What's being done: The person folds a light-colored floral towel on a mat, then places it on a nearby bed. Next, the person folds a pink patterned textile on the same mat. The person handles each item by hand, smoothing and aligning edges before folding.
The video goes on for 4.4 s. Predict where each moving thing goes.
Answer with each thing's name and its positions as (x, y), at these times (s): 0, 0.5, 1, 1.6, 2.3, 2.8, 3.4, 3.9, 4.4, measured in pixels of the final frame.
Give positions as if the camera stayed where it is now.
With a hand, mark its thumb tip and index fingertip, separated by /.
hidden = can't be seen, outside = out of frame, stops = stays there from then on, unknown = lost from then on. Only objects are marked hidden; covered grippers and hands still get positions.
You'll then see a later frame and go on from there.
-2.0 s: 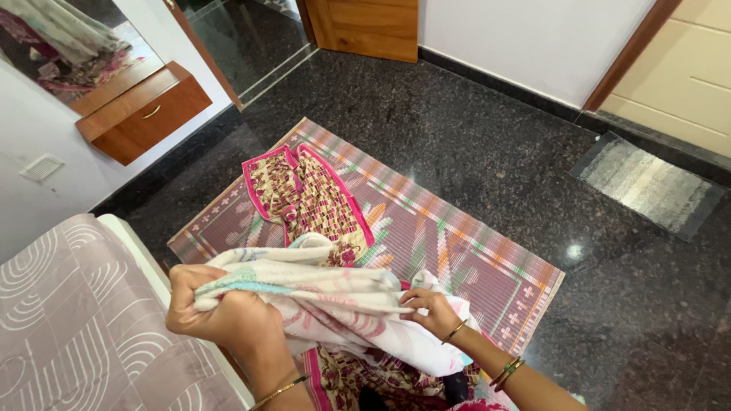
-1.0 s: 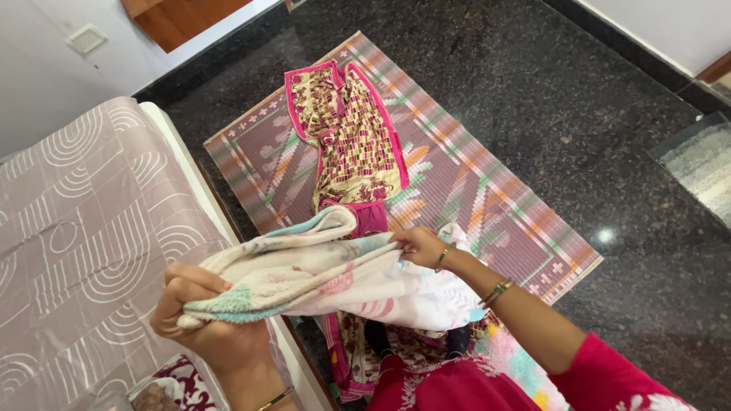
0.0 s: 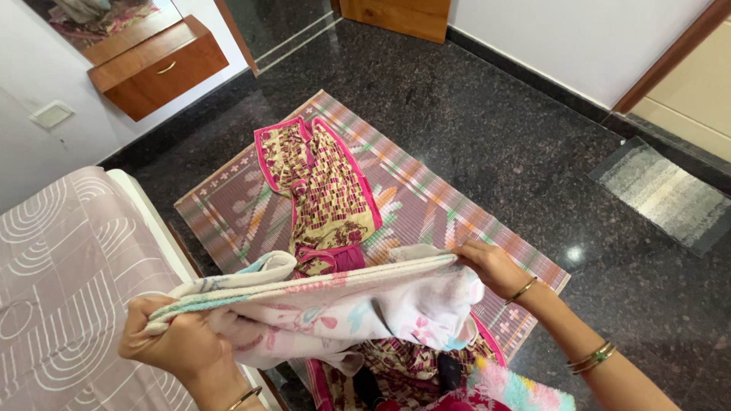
white floral towel: (331, 304) (359, 287) (402, 328) (359, 263) (360, 266) (349, 287) (346, 284) (344, 283) (340, 292)
left hand: (184, 310)/(182, 318) (222, 265)/(205, 238) (388, 283)/(381, 283) (248, 251)/(236, 251) (291, 257)/(283, 258) (279, 253)/(272, 259) (281, 259)/(272, 259) (269, 261)/(261, 262) (232, 281)/(220, 282)
right hand: (457, 262)/(452, 254) (461, 244)/(459, 257) (393, 292)/(388, 284) (470, 177)/(470, 178) (456, 270)/(450, 257) (363, 296)/(359, 280) (394, 319)/(378, 302) (372, 325)/(369, 307) (452, 279)/(459, 284)

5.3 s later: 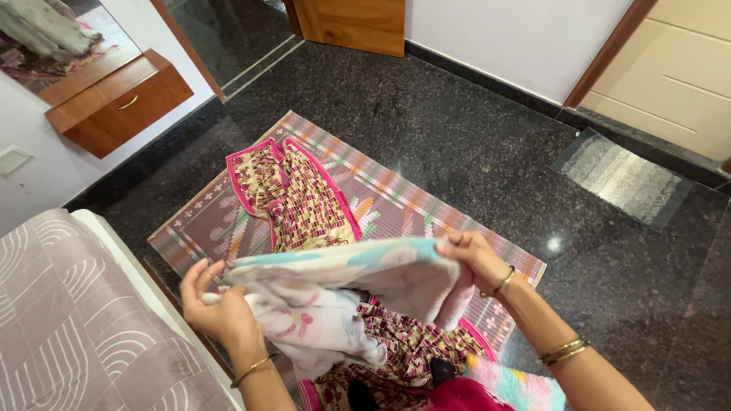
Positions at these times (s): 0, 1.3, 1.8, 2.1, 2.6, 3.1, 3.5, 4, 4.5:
white floral towel: (340, 291) (347, 297) (346, 300) (351, 300) (375, 296) (385, 307) (366, 304) (368, 305) (358, 305)
left hand: (241, 289)/(209, 264) (290, 272)/(272, 279) (269, 285)/(253, 292) (274, 284)/(260, 290) (339, 279)/(329, 237) (362, 277)/(356, 276) (338, 266)/(319, 272) (345, 276)/(320, 283) (322, 279)/(301, 285)
right hand: (435, 245)/(432, 251) (390, 293)/(385, 287) (427, 277)/(436, 280) (430, 267)/(429, 256) (400, 257)/(406, 268) (405, 303)/(393, 275) (382, 304)/(381, 280) (406, 265)/(394, 271) (408, 292)/(408, 287)

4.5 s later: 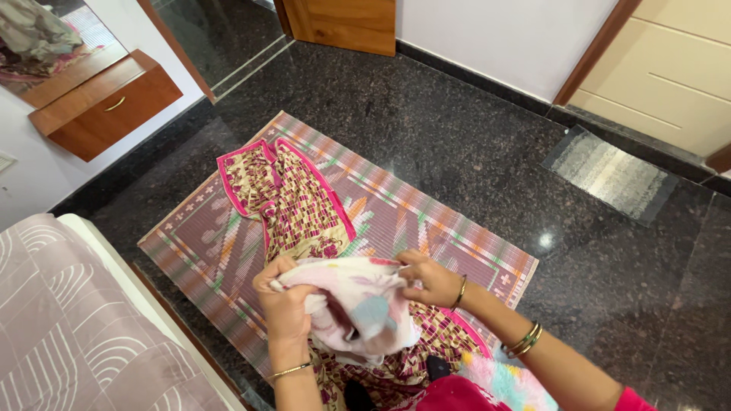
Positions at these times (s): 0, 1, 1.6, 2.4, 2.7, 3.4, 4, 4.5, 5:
white floral towel: (352, 306) (361, 294) (416, 266) (390, 278) (388, 289) (396, 289) (375, 295) (337, 324) (299, 345)
left hand: (315, 280)/(294, 287) (303, 290)/(278, 294) (342, 214)/(319, 200) (392, 287)/(395, 283) (391, 296)/(394, 293) (395, 300)/(393, 302) (347, 315)/(348, 305) (279, 347)/(281, 329) (155, 377)/(151, 369)
right hand: (403, 292)/(402, 287) (461, 245)/(458, 219) (532, 203)/(534, 204) (402, 287)/(405, 281) (416, 286)/(417, 278) (391, 328)/(383, 317) (369, 316)/(373, 299) (356, 310)/(349, 291) (376, 246)/(375, 244)

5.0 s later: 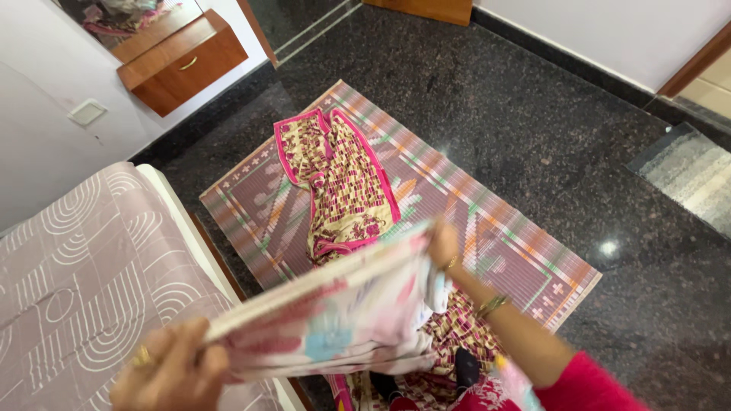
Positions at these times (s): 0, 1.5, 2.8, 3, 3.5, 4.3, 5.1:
white floral towel: (343, 314) (430, 229) (444, 236) (450, 238) (453, 232) (458, 229) (418, 248)
left hand: (213, 325)/(210, 317) (370, 215)/(368, 204) (398, 185)/(402, 185) (403, 188)/(405, 186) (406, 187)/(408, 179) (406, 190)/(410, 181) (340, 221)/(348, 211)
right hand: (427, 226)/(427, 224) (437, 270)/(444, 262) (475, 261)/(475, 261) (472, 267)/(470, 261) (457, 263)/(461, 254) (457, 270)/(467, 255) (459, 256)/(459, 248)

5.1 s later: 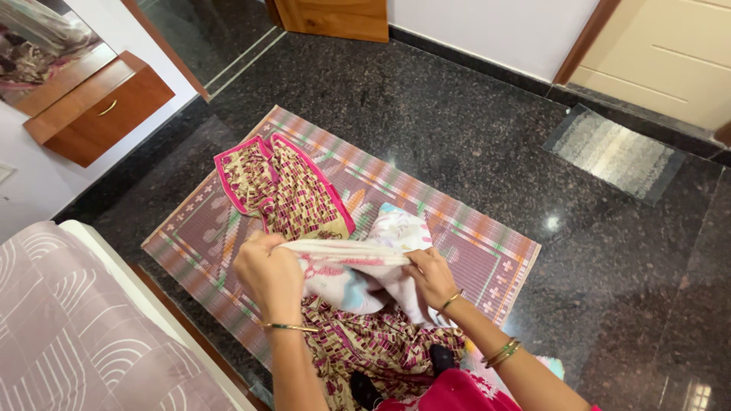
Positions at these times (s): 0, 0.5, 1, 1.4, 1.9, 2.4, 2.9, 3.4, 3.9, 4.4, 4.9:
white floral towel: (363, 267) (353, 289) (374, 298) (388, 317) (326, 265) (327, 252) (319, 270) (293, 278) (291, 278) (290, 284) (297, 281)
left hand: (275, 254)/(283, 242) (244, 297)/(243, 282) (323, 287)/(338, 232) (375, 276)/(373, 269) (249, 260)/(243, 236) (173, 281)/(167, 279) (233, 267)/(225, 255) (217, 282)/(207, 268) (216, 286)/(206, 269) (212, 282)/(203, 268) (222, 276)/(214, 266)
right hand: (407, 268)/(406, 259) (429, 256)/(421, 265) (387, 267)/(388, 268) (370, 269)/(370, 265) (384, 291)/(376, 273) (436, 217)/(438, 207) (392, 267)/(391, 253) (355, 277)/(353, 253) (347, 268)/(348, 258) (371, 259)/(372, 259) (337, 292)/(348, 271)

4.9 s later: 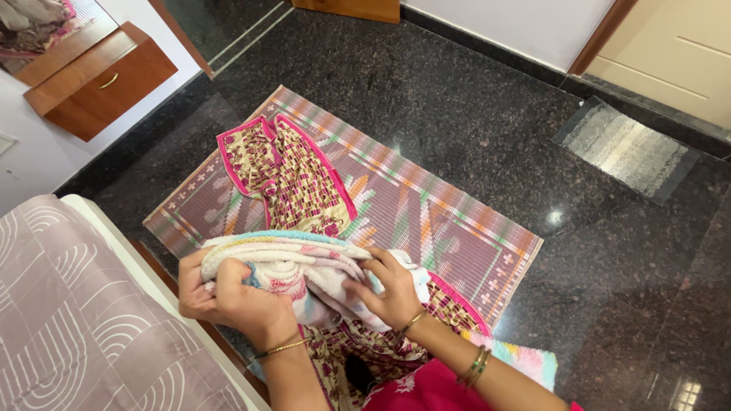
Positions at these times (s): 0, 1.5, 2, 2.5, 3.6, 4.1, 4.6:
white floral towel: (311, 274) (378, 278) (365, 285) (326, 275) (299, 271) stops
left hand: (236, 267)/(228, 257) (362, 269)/(363, 210) (343, 257)/(341, 256) (236, 274)/(238, 257) (244, 269)/(237, 256) (243, 269)/(235, 253) (255, 263)/(250, 251)
right hand: (350, 285)/(361, 264) (363, 235)/(361, 230) (364, 265)/(352, 238) (404, 237)/(394, 218) (366, 240)/(364, 231) (366, 242)/(371, 240) (354, 275)/(361, 256)

